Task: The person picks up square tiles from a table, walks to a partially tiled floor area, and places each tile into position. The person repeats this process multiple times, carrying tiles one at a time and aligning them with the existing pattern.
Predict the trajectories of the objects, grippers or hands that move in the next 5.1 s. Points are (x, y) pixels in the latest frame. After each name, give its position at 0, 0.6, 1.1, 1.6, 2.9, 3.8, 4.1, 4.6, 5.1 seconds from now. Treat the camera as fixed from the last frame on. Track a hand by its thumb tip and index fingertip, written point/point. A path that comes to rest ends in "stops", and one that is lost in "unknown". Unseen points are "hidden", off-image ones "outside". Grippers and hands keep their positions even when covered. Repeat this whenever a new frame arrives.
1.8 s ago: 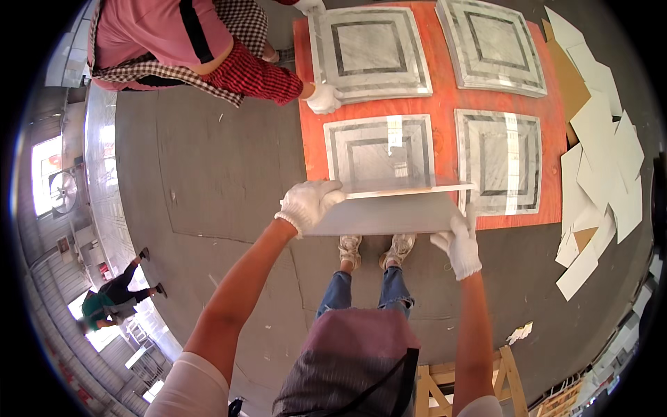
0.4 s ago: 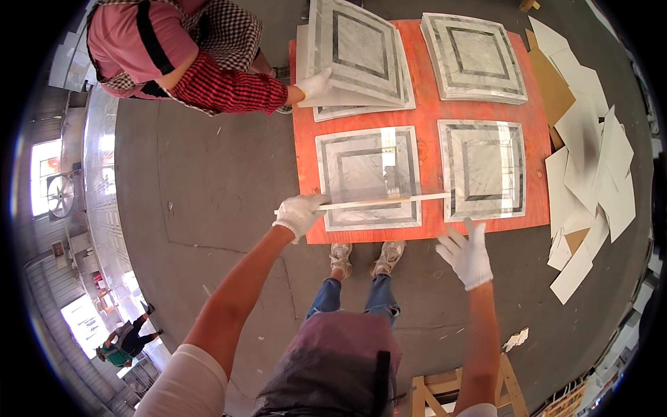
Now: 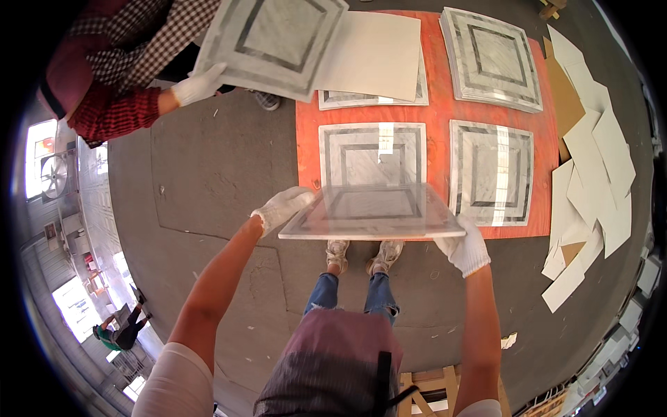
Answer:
square white marble tile with gray borders: (373, 207) (380, 219) (347, 290) outside (209, 416) (185, 410) (180, 406) (177, 401) (183, 407)
left hand: (312, 203)/(310, 197) (324, 226)/(330, 230) (285, 301)/(292, 298) outside outside outside outside outside/(208, 416) outside
right hand: (463, 214)/(445, 213) (444, 219)/(438, 218) (434, 314)/(432, 303) outside (166, 396)/(163, 385) (151, 392)/(152, 385) (149, 388)/(149, 382) (151, 385)/(152, 381) (162, 394)/(162, 390)

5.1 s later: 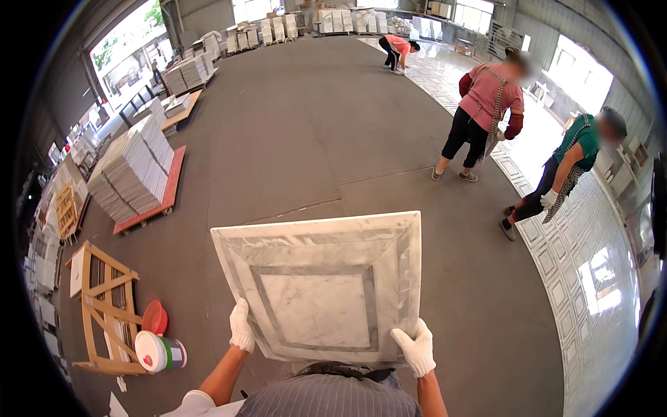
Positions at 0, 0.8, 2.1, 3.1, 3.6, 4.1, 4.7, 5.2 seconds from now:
square white marble tile with gray borders: (316, 310) (362, 143) (376, 50) (369, 28) (368, 23) (368, 19) (369, 16) (373, 13)
left hand: (241, 299)/(249, 295) (307, 153)/(310, 159) (351, 52)/(350, 57) (350, 29)/(348, 34) (351, 22)/(350, 26) (353, 19)/(352, 23) (354, 15)/(353, 18) (360, 12)/(359, 15)
right hand: (394, 328)/(401, 325) (413, 139)/(416, 142) (399, 48)/(400, 50) (386, 26)/(388, 29) (384, 22)/(386, 24) (383, 16)/(384, 19) (381, 15)/(383, 17) (386, 12)/(387, 14)

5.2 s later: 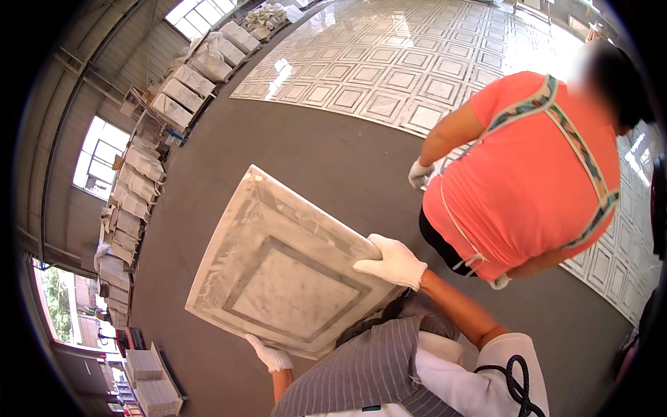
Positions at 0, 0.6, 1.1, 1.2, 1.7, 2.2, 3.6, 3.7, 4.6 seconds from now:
square white marble tile with gray borders: (289, 290) (300, 146) (333, 99) (341, 95) (380, 82) (400, 114) (408, 148) (408, 148) (409, 154)
right hand: (359, 265)/(370, 252) (362, 144)/(374, 146) (377, 103)/(385, 110) (384, 100)/(391, 106) (422, 98)/(427, 106) (435, 131)/(436, 139) (431, 159)/(432, 166) (431, 159)/(431, 166) (416, 173)/(415, 180)

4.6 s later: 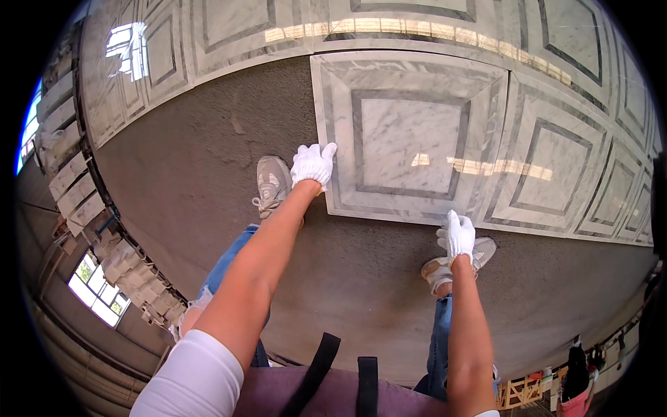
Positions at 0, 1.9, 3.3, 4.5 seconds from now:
square white marble tile with gray borders: (407, 144) (415, 138) (407, 139) (470, 304)
left hand: (331, 147)/(316, 151) (336, 127)/(318, 115) (384, 152)/(386, 136) outside/(232, 404)
right hand: (451, 210)/(451, 217) (452, 206)/(448, 215) (441, 204)/(438, 206) (439, 405)/(438, 401)

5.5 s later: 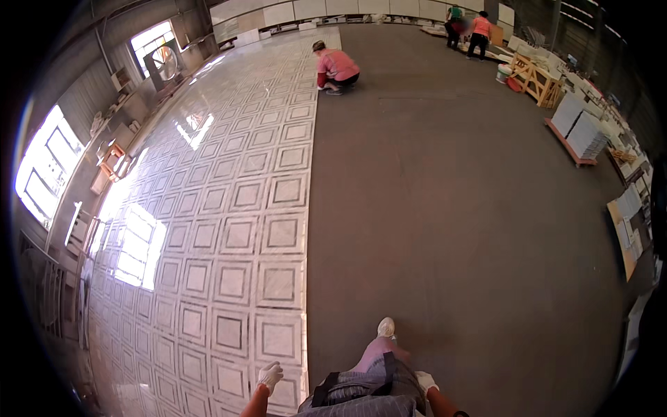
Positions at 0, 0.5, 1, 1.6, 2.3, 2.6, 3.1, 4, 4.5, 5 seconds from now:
left hand: (277, 366)/(280, 363) (359, 277)/(359, 278) (338, 196)/(339, 198) (435, 126)/(435, 131) (449, 76)/(448, 79) (467, 72)/(466, 76) (450, 74)/(451, 75) (487, 49)/(486, 51) (485, 46)/(483, 48) (491, 42)/(491, 44)
right hand: (412, 374)/(410, 375) (473, 264)/(470, 267) (474, 235)/(472, 236) (499, 155)/(499, 156) (499, 127)/(497, 131) (505, 101)/(505, 106) (503, 67)/(504, 69) (486, 21)/(484, 21) (481, 12)/(480, 13) (488, 16)/(487, 16)

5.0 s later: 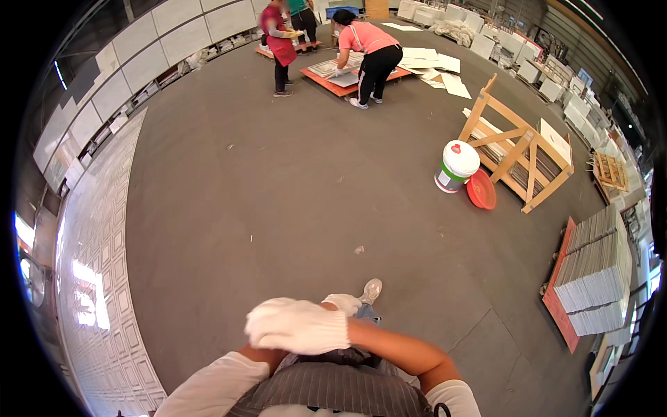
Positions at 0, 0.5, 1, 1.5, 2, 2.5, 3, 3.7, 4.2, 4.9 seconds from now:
left hand: (353, 301)/(351, 299) (284, 271)/(284, 271) (347, 162)/(345, 164) (415, 118)/(414, 123) (411, 98)/(410, 102) (430, 68)/(430, 70) (420, 68)/(421, 69) (405, 45)/(406, 47) (408, 48)/(409, 50) (399, 67)/(394, 70)
right hand: (270, 339)/(267, 337) (436, 216)/(433, 220) (445, 152)/(444, 156) (466, 139)/(466, 142) (468, 85)/(467, 86) (461, 76)/(460, 79) (458, 56)/(458, 57) (429, 42)/(428, 45) (424, 41)/(425, 45) (414, 62)/(417, 64)

